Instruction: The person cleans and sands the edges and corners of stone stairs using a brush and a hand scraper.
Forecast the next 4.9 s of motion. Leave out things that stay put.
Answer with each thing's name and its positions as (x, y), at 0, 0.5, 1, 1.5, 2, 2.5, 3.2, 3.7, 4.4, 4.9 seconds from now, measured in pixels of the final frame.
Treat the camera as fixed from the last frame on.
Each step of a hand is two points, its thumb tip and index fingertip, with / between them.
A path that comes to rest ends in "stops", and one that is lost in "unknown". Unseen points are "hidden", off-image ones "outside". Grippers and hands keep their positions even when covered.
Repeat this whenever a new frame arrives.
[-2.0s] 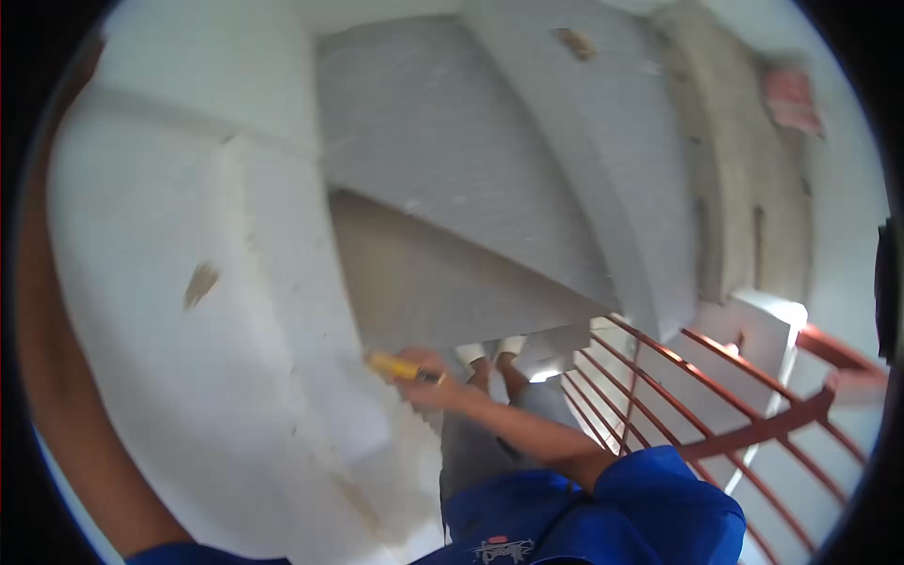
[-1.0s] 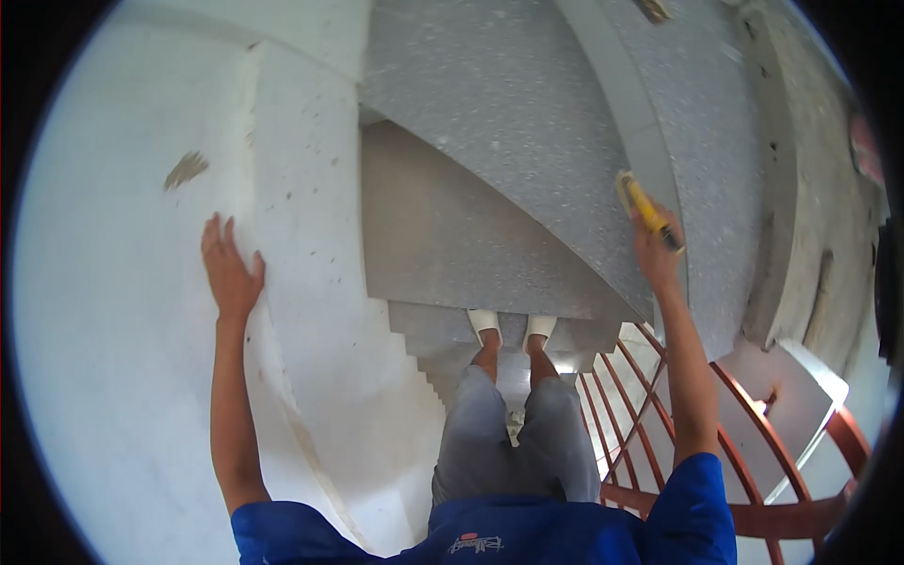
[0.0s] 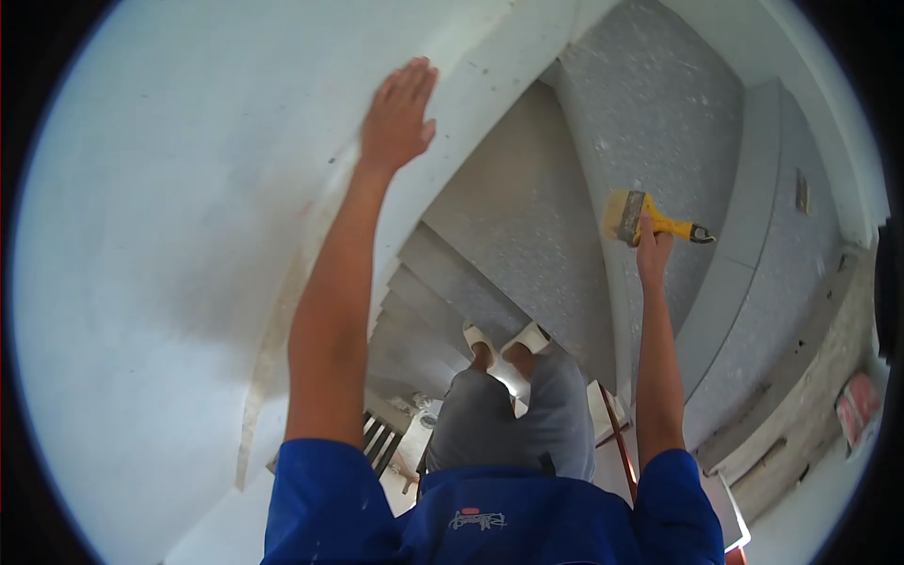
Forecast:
yellow-handled paintbrush: (650, 220) (625, 243) (441, 156) (272, 358) (282, 336) (267, 419) (254, 440) (248, 462) (360, 425) (520, 334)
left hand: (432, 119)/(434, 70) (425, 122)/(429, 78) (402, 381)/(398, 372) (303, 421)/(247, 409) (285, 365)/(250, 364) (264, 432)/(266, 435) (256, 462)/(244, 457) (245, 477)/(240, 476) (351, 454)/(341, 445) (326, 328)/(320, 318)
right hand: (645, 215)/(640, 222) (611, 247)/(618, 233) (389, 198)/(420, 150) (259, 398)/(248, 372) (256, 398)/(243, 369) (342, 365)/(339, 337) (183, 437)/(172, 430) (185, 415)/(176, 409) (351, 452)/(343, 435) (499, 361)/(511, 359)

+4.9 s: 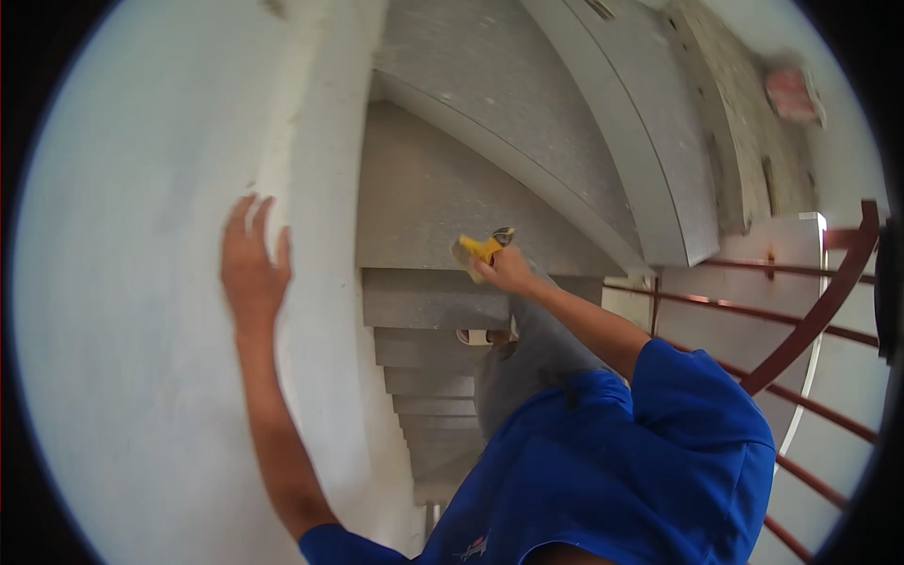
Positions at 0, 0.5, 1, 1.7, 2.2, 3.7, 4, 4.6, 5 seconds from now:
yellow-handled paintbrush: (480, 249) (618, 282) (601, 272) (640, 256) (620, 254) (686, 165) stops
metal hand scraper: (600, 8) (600, 8) (600, 8) (600, 8) (600, 8) (600, 8) (600, 8) (593, 10) (521, 62)
left hand: (278, 232)/(266, 200) (304, 168)/(304, 130) (302, 167)/(293, 133) (298, 173)/(288, 137) (301, 167)/(300, 129) (460, 108)/(438, 123) (450, 91)/(444, 113) (448, 92)/(433, 116) (450, 88)/(433, 111)
right hand: (474, 260)/(485, 259) (610, 283)/(613, 285) (597, 273)/(603, 266) (633, 257)/(639, 248) (617, 256)/(624, 247) unknown

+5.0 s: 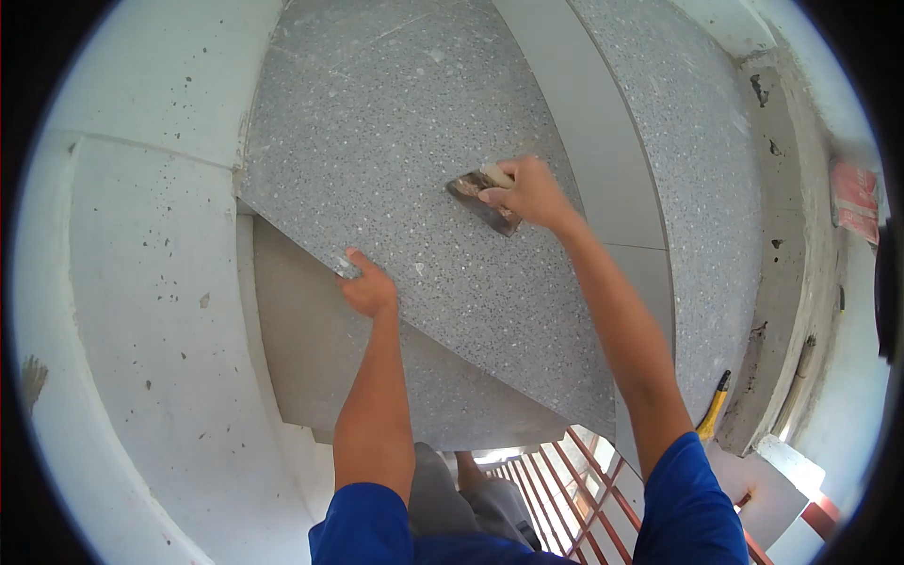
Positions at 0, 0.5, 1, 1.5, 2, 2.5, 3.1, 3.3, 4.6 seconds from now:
metal hand scraper: (484, 198) (469, 243) (507, 425) (589, 451) (588, 438) (597, 435) (593, 455) (592, 446) (606, 459)
left hand: (351, 247)/(334, 276) (349, 249)/(343, 280) (384, 258)/(362, 288) (423, 272)/(368, 277) unknown
right hand: (489, 177)/(496, 169) (470, 251)/(472, 246) (513, 441)/(519, 431) (599, 460)/(599, 455) (601, 446)/(601, 442) (609, 442)/(610, 439) (604, 462)/(608, 455) (607, 455)/(608, 450) (606, 466)/(616, 459)

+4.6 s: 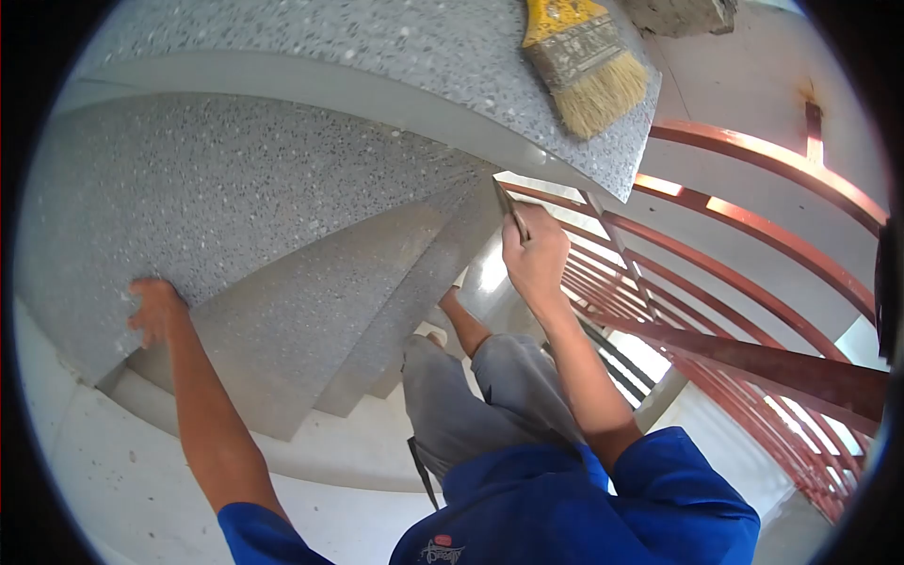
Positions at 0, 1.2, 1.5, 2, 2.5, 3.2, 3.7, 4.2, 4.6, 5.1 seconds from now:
metal hand scraper: (510, 210) (358, 190) (410, 138) (413, 158) (397, 152) (530, 184) (520, 207) (435, 161) (516, 236) (469, 321)
left hand: (135, 284)/(131, 330) (132, 284)/(129, 329) (134, 285)/(131, 330) (131, 284)/(131, 329) (133, 296)/(133, 329) (137, 280)/(128, 325) (132, 300)/(130, 334) (135, 288)/(132, 324) (131, 269)/(130, 313) (499, 330)/(454, 272)
right hand: (507, 224)/(513, 202) (371, 199)/(375, 187) (427, 175)/(433, 172) (429, 176)/(435, 172) (422, 172)/(433, 173) (545, 209)/(556, 211) (547, 218)/(540, 211) (460, 180)/(454, 177) (525, 253)/(517, 245) (495, 356)/(485, 326)

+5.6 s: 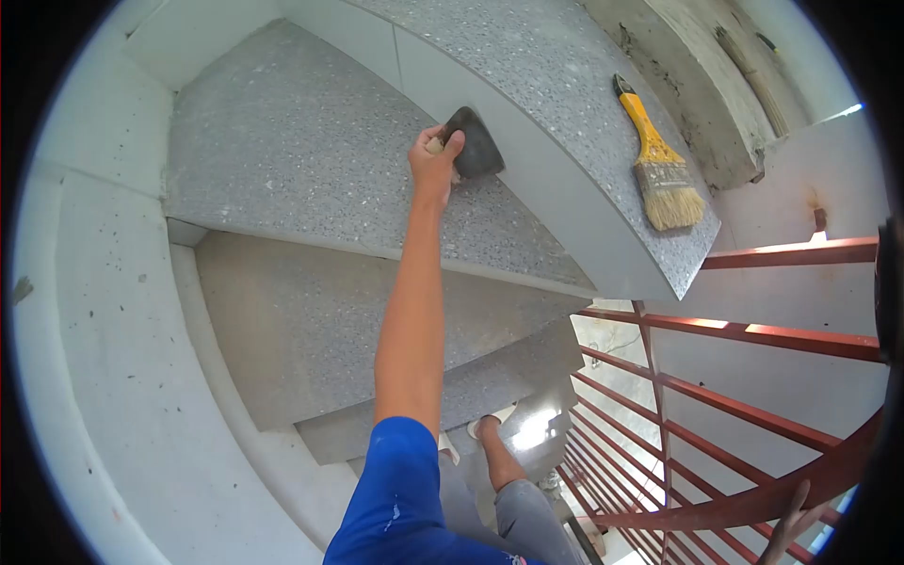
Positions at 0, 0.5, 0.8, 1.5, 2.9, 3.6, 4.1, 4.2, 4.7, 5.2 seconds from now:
yellow-handled paintbrush: (655, 153) (655, 153) (655, 153) (655, 153) (655, 153) (655, 153) (641, 119) (639, 101) stops
metal hand scraper: (470, 145) (581, 227) (592, 255) (621, 293) (553, 375) (437, 431) (453, 427) (468, 416) (701, 281) (691, 258)
left hand: (459, 132)/(451, 128) (593, 223)/(572, 212) (607, 255)/(589, 250) (622, 288)/(603, 286) (551, 364)/(541, 360) (429, 421)/(424, 418) (445, 419)/(441, 413) (453, 411)/(450, 399) (621, 311)/(632, 273) (631, 230)/(641, 202)

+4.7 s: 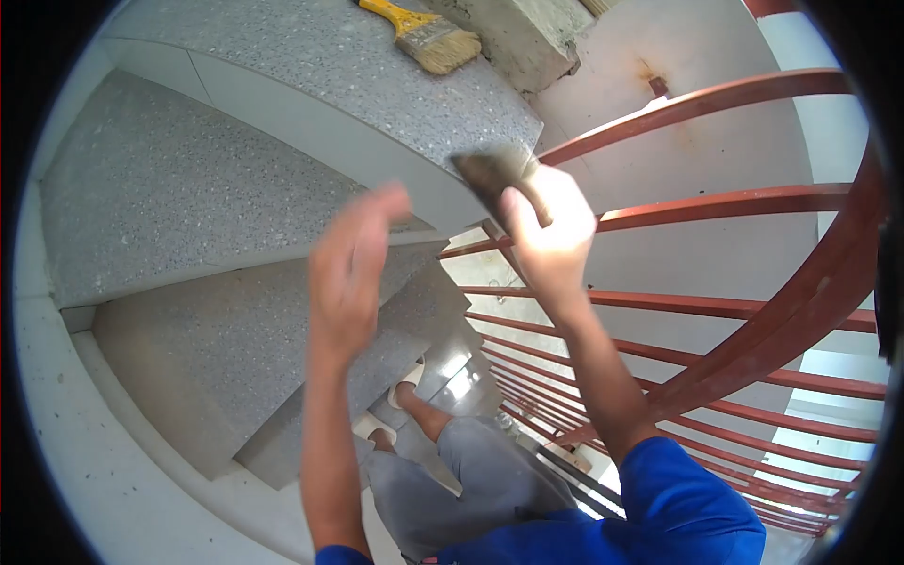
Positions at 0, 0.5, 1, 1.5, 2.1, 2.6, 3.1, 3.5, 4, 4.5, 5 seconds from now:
metal hand scraper: (497, 181) (496, 164) (453, 263) (385, 236) (390, 242) (392, 258) (422, 271) (481, 149) (479, 143) (475, 146) (469, 86)
left hand: (391, 239)/(403, 198) (422, 158)/(425, 127) (381, 169)/(382, 133) (179, 239)/(146, 243) (148, 244)/(131, 272) stops
right hand: (503, 218)/(505, 178) (504, 173)/(516, 132) (466, 269)/(476, 243) (403, 251)/(395, 235) (389, 256)/(393, 249) (396, 257)/(394, 260) (427, 277)/(433, 268) (501, 181)/(499, 148) (494, 162)/(494, 137) (492, 158)/(490, 135) (477, 57)/(483, 65)

